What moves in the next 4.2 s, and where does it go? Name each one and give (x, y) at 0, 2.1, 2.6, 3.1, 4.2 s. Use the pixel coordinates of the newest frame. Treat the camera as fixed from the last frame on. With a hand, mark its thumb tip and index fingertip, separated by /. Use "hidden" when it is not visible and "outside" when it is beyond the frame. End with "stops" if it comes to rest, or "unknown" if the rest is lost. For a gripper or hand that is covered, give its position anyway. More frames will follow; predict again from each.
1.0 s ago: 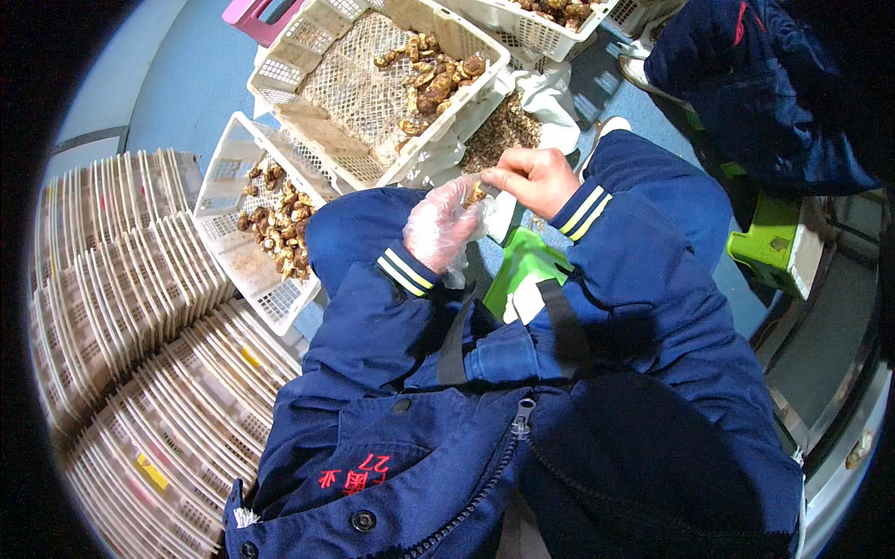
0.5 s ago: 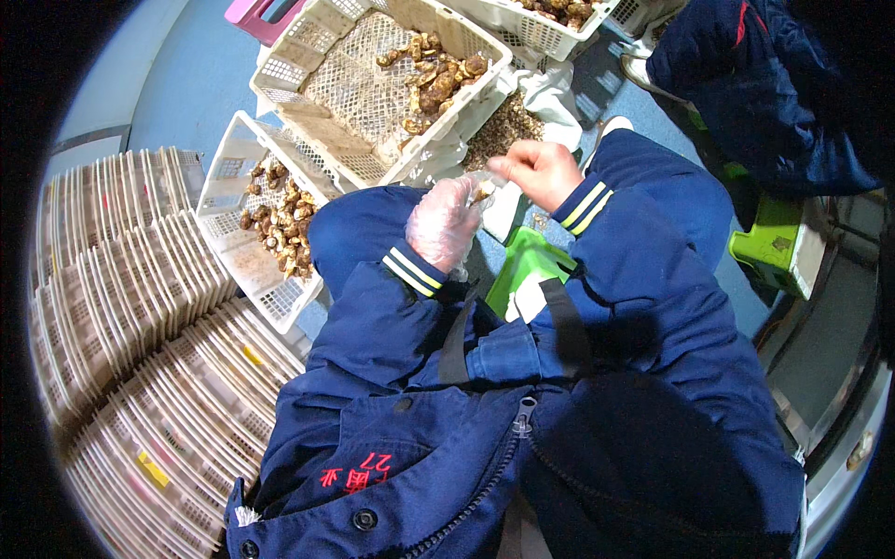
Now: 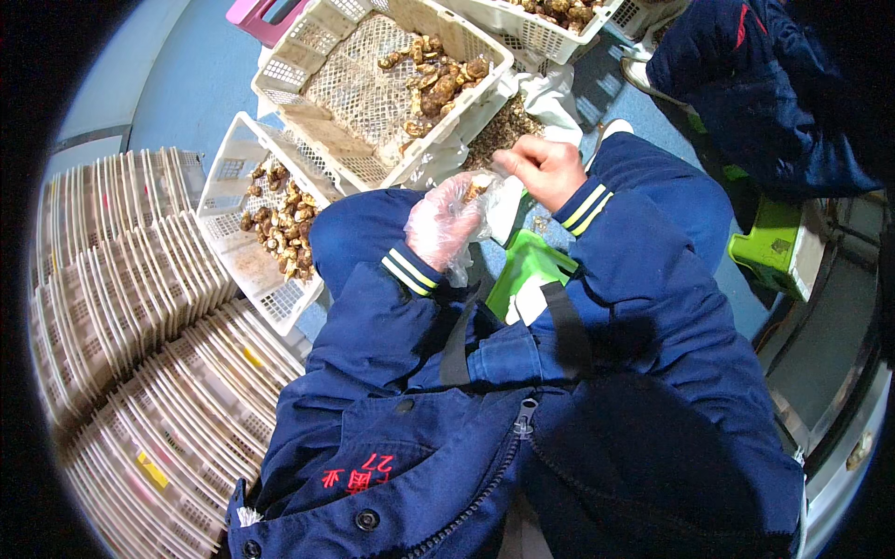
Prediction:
slender brown mushroom: (475, 189) (472, 186) (472, 186) (473, 183) (458, 199)
left hand: (480, 208)/(479, 183) (488, 203)/(489, 179) (481, 202)/(479, 177) (482, 197)/(488, 178) (461, 176)/(475, 181)

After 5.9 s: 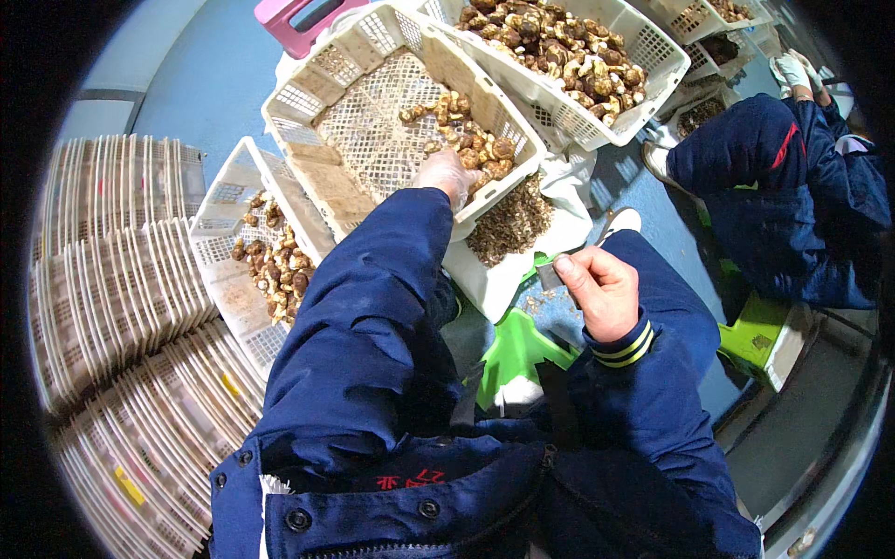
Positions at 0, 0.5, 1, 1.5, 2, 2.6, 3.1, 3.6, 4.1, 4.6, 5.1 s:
small metal scraping blade: (550, 275) (550, 248) (523, 313) (503, 334) (496, 329) (507, 313) (507, 318) (498, 328) (514, 307) (504, 321) (506, 324)
large brown-capped mushroom: (460, 173) (464, 154) (477, 321) (484, 331) (481, 329) (483, 322) stops
left hand: (475, 176)/(452, 166) (467, 128)/(488, 140) (494, 361)/(503, 344) (503, 365)/(495, 360) (499, 358)/(500, 351) (499, 351)/(479, 340) (496, 350)/(482, 339) (488, 346)/(467, 338) (513, 357)/(510, 344) (500, 347)/(492, 333) (489, 343)/(474, 331)
right hand: (558, 265)/(560, 278) (558, 238)/(562, 256) (532, 304)/(531, 310) (511, 324)/(517, 321) (507, 315)/(512, 315) (503, 312)/(511, 311) (504, 317)/(514, 313) (497, 327)/(508, 318) (516, 301)/(525, 305) (506, 315)/(516, 316) (509, 310)/(522, 311)

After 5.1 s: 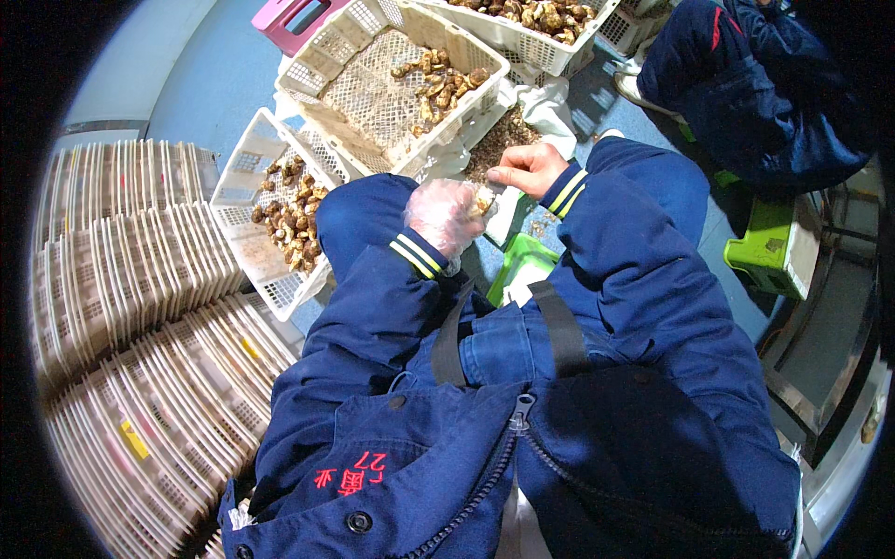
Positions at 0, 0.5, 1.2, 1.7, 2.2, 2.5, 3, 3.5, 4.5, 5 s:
small metal scraping blade: (494, 186) (491, 179) (489, 177) (484, 185) (487, 185) (492, 174) (484, 180) (490, 177) (490, 173) (489, 163)
left hand: (484, 215)/(469, 207) (493, 208)/(481, 204) (492, 211)/(489, 209) (495, 210)/(489, 214) (494, 209)/(484, 207) (492, 206)/(483, 203) (492, 212)/(495, 191) (499, 213)/(502, 193) (483, 206)/(499, 198) (428, 159)/(498, 187)

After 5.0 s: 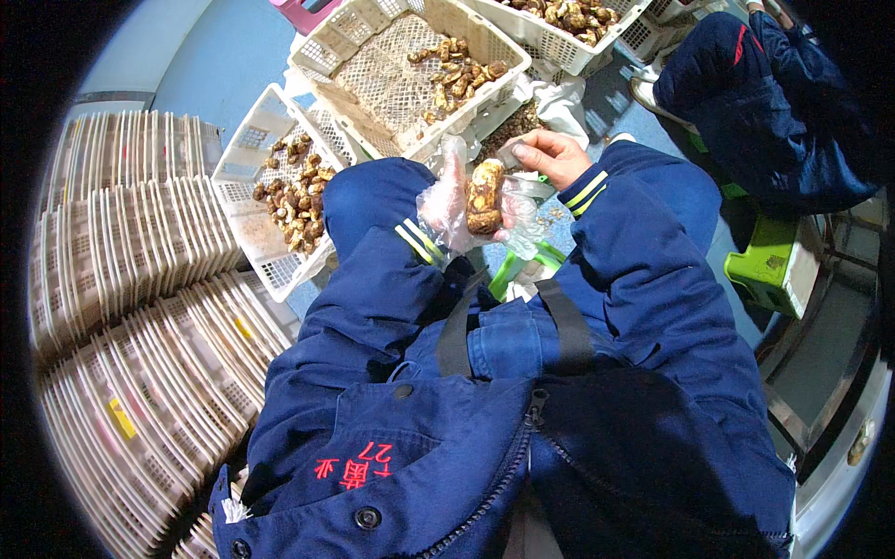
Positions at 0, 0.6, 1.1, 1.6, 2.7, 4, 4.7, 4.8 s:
large brown-capped mushroom: (485, 197) (489, 186) (486, 179) (484, 174) (477, 185) (472, 187) (479, 197) (480, 194)
left hand: (446, 146)/(514, 180) (495, 172)/(512, 185) (503, 187)/(512, 174) (496, 187)/(498, 172) (465, 151)/(497, 160) (464, 153)/(494, 161) (472, 162)/(500, 173) (471, 161)/(501, 169)

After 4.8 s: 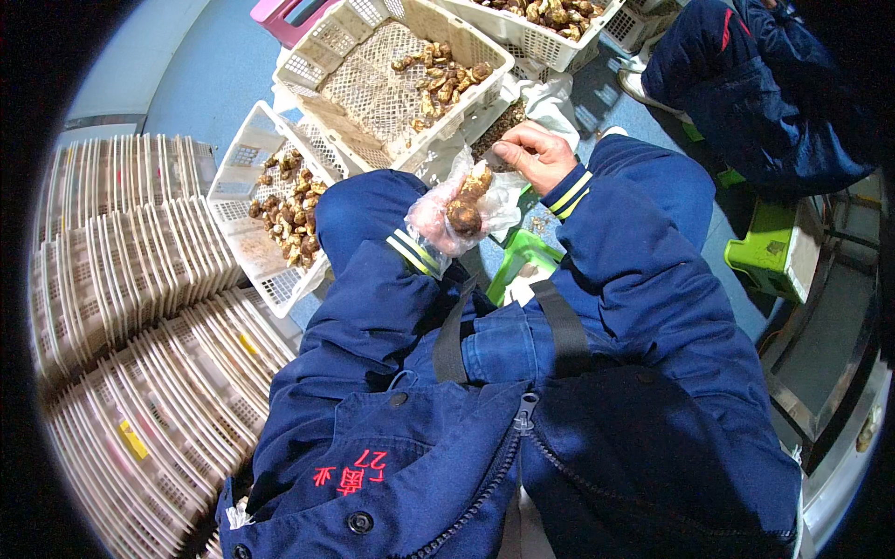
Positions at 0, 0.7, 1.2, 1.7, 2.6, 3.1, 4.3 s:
small metal scraping blade: (495, 159) (483, 175) (479, 171) (485, 165) (524, 141) (529, 119) (520, 120)
large brown-capped mushroom: (468, 201) (460, 207) (461, 207) (464, 198) (313, 159) hidden hidden
left hand: (457, 168)/(488, 175) (454, 166)/(489, 173) (451, 164)/(486, 175) (449, 160)/(479, 168) (285, 135)/(314, 127) (318, 96)/(320, 99) (447, 110)/(446, 107)
right hand: (492, 155)/(495, 154) (492, 167)/(494, 165) (491, 166)/(493, 164) (496, 154)/(504, 157) (529, 134)/(534, 143) (535, 110)/(539, 123) (524, 111)/(529, 125)

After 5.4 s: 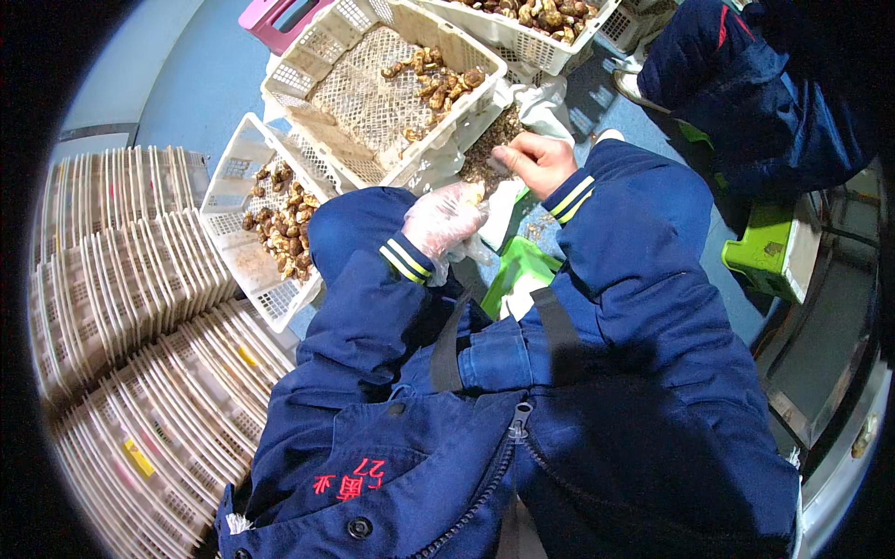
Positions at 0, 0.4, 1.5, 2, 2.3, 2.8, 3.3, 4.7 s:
small metal scraping blade: (496, 164) (488, 176) (490, 175) (498, 165) (488, 180) stops
left hand: (487, 213)/(485, 209) (474, 211)/(472, 200) (466, 209)/(464, 200) (479, 212)/(482, 189) (476, 208)/(481, 192) (470, 201)/(473, 184) (489, 207)/(493, 184) (467, 204)/(479, 184)

